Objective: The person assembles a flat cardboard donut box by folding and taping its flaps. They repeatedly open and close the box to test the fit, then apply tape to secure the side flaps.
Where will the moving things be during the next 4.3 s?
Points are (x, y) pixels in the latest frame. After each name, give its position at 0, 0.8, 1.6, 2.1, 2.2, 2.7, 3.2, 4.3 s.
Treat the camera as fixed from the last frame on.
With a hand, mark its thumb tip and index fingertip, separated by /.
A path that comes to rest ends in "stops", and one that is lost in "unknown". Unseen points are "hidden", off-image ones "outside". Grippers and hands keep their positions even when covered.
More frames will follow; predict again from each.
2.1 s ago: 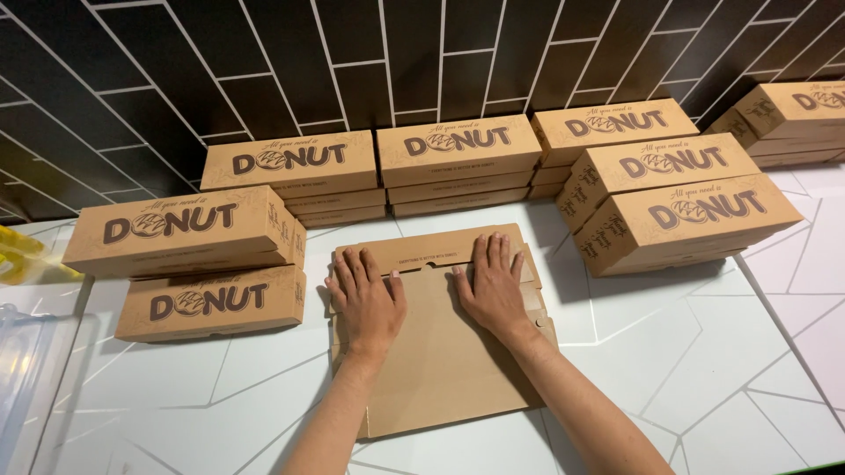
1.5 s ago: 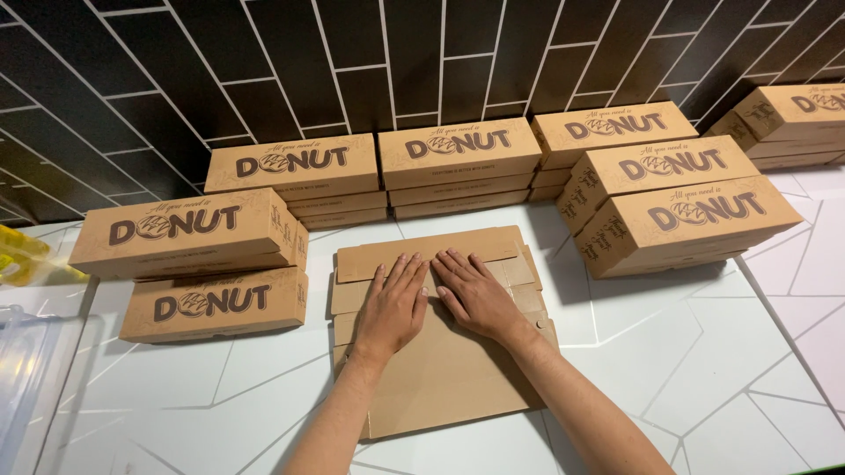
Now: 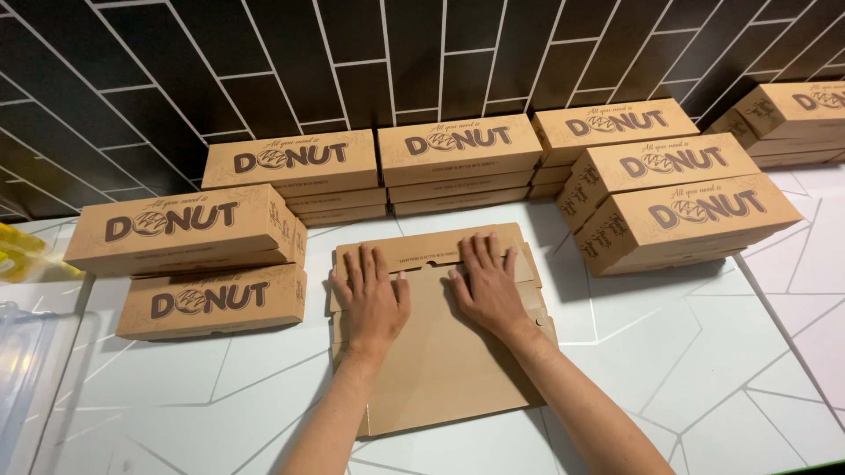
flat brown cardboard donut box: (440, 332) (442, 332) (439, 324) (443, 307) (444, 305) (441, 306) (438, 310) (434, 297)
left hand: (402, 276)/(379, 252) (402, 272)/(388, 251) (452, 354)/(452, 305) (437, 320)/(442, 301) (438, 320)/(446, 301) (405, 298)/(422, 259) (422, 315)/(424, 282) (382, 278)/(356, 253)
right hand: (450, 272)/(462, 241) (459, 261)/(461, 240) (463, 257)/(469, 243) (482, 272)/(483, 256) (483, 278)/(483, 263) (482, 280)/(472, 259) (464, 310)/(459, 283) (477, 258)/(499, 233)

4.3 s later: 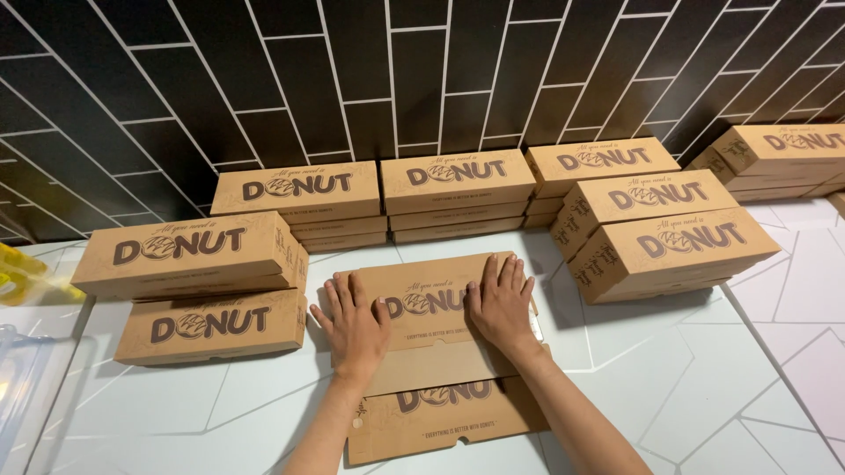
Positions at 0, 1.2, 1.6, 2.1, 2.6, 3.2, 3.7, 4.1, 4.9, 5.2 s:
left hand: (380, 301)/(355, 277) (397, 309)/(372, 283) (422, 321)/(422, 289) (394, 301)/(367, 280) (422, 315)/(420, 287) (419, 309)/(400, 280) (403, 303)/(379, 280) (415, 309)/(393, 282) (401, 303)/(375, 281) (437, 321)/(425, 289)
right hand: (472, 282)/(493, 259) (453, 296)/(474, 267) (431, 323)/(422, 287) (453, 288)/(480, 263) (433, 317)/(424, 285) (432, 315)/(434, 277) (449, 291)/(460, 266) (435, 308)/(445, 271) (450, 292)/(473, 265) (433, 326)/(424, 287)

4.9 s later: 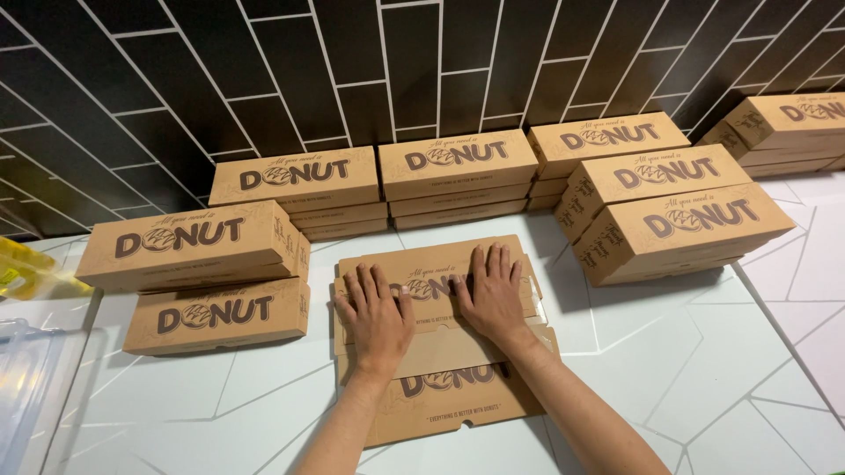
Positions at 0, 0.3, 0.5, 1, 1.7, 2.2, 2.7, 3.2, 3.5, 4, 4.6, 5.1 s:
left hand: (404, 291)/(378, 269) (440, 308)/(428, 276) (432, 302)/(426, 276) (403, 288)/(373, 269) (412, 293)/(396, 270) (441, 309)/(423, 276) (408, 292)/(386, 270) (444, 313)/(428, 280) (428, 302)/(421, 274) (412, 294)/(381, 271) (404, 292)/(380, 270) (442, 311)/(428, 279)
right hand: (454, 279)/(477, 251) (437, 313)/(427, 273) (435, 308)/(428, 273) (454, 275)/(484, 250) (451, 279)/(461, 253) (436, 310)/(432, 273) (455, 279)/(465, 254) (437, 318)/(429, 277) (437, 302)/(432, 273) (447, 288)/(463, 254) (458, 278)/(477, 252) (437, 317)/(429, 277)

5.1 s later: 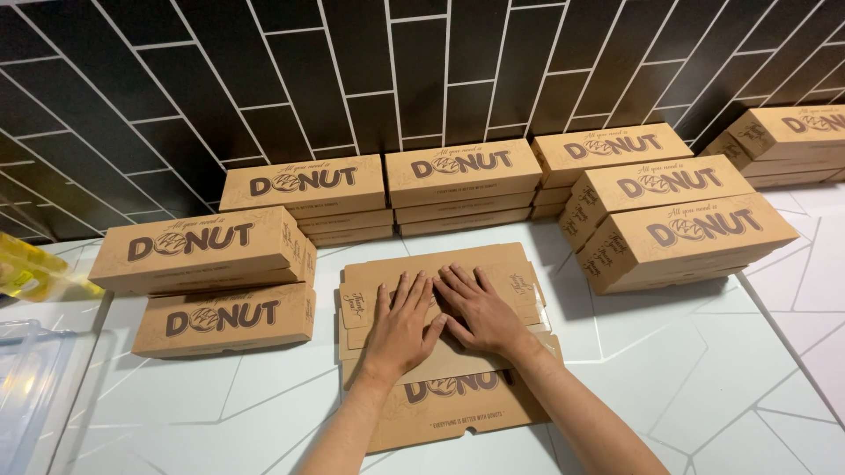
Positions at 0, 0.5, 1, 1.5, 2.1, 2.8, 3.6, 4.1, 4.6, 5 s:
left hand: (445, 314)/(432, 283) (409, 294)/(379, 274) (446, 315)/(432, 284) (408, 295)/(382, 275) (442, 314)/(432, 284) (411, 298)/(378, 276) (407, 300)/(375, 276) (443, 317)/(433, 284) (405, 299)/(373, 277) (436, 315)/(429, 285)
right hand: (440, 321)/(433, 281) (462, 284)/(485, 257) (439, 320)/(433, 282) (459, 284)/(485, 257) (441, 322)/(433, 283) (456, 288)/(479, 259) (460, 284)/(487, 257) (440, 319)/(432, 280) (458, 285)/(486, 257) (440, 325)/(429, 288)

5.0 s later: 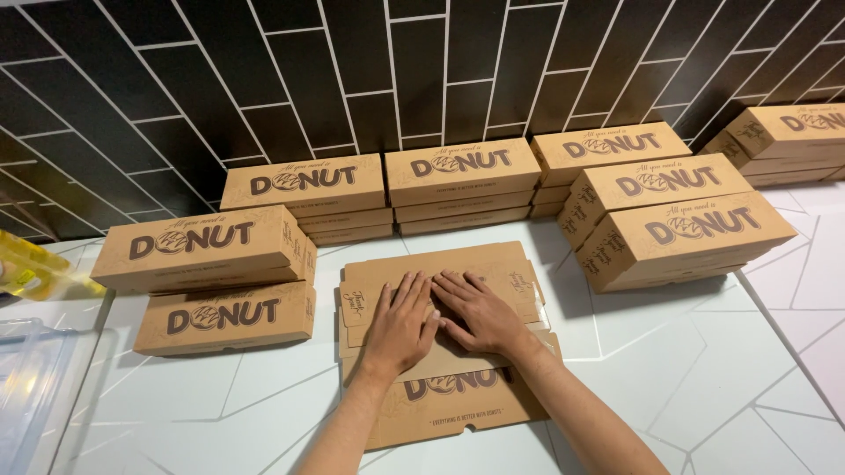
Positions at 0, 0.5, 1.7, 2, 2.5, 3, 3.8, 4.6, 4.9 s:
flat brown cardboard donut box: (444, 310) (438, 311) (441, 296) (441, 293) (440, 289) (446, 286) (439, 278) stops
left hand: (437, 312)/(430, 283) (402, 287)/(386, 263) (428, 313)/(438, 309) (448, 352)/(446, 316) (410, 339)/(386, 308) (457, 364)/(445, 321) (425, 347)/(395, 310) (410, 346)/(383, 313) (432, 350)/(408, 311)
right hand: (440, 323)/(430, 286) (447, 346)/(452, 268) (453, 344)/(452, 302) (455, 357)/(459, 309) (484, 333)/(491, 292) (463, 352)/(464, 308) (467, 347)/(494, 306) (476, 340)/(502, 299) (463, 351)/(482, 305)

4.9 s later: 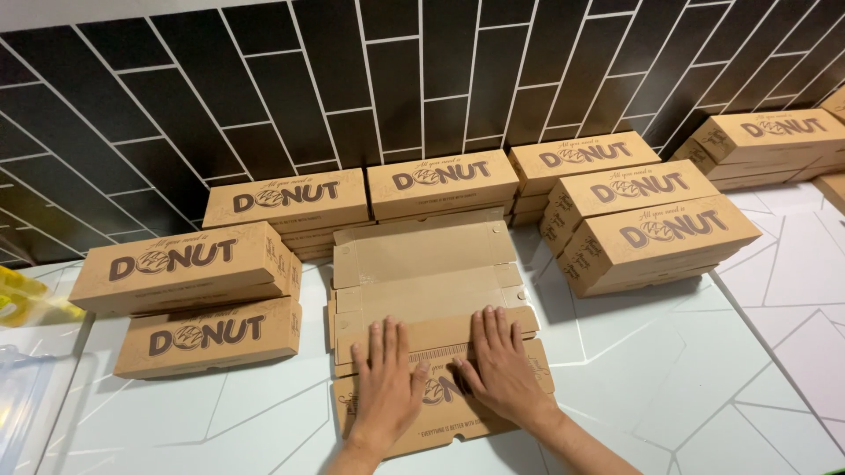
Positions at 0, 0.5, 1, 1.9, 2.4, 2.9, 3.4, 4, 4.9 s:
left hand: (426, 360)/(401, 322) (425, 363)/(406, 326) (435, 368)/(418, 329) (413, 357)/(382, 323) (427, 362)/(406, 327) (402, 353)/(368, 322) (437, 371)/(424, 333) (410, 358)/(382, 322) (401, 350)/(372, 318)
right hand: (457, 360)/(474, 314) (454, 364)/(460, 319) (439, 386)/(443, 333) (452, 368)/(465, 317) (454, 365)/(458, 321) (462, 355)/(480, 309) (445, 373)/(441, 332) (456, 365)/(465, 316) (468, 347)/(483, 305)

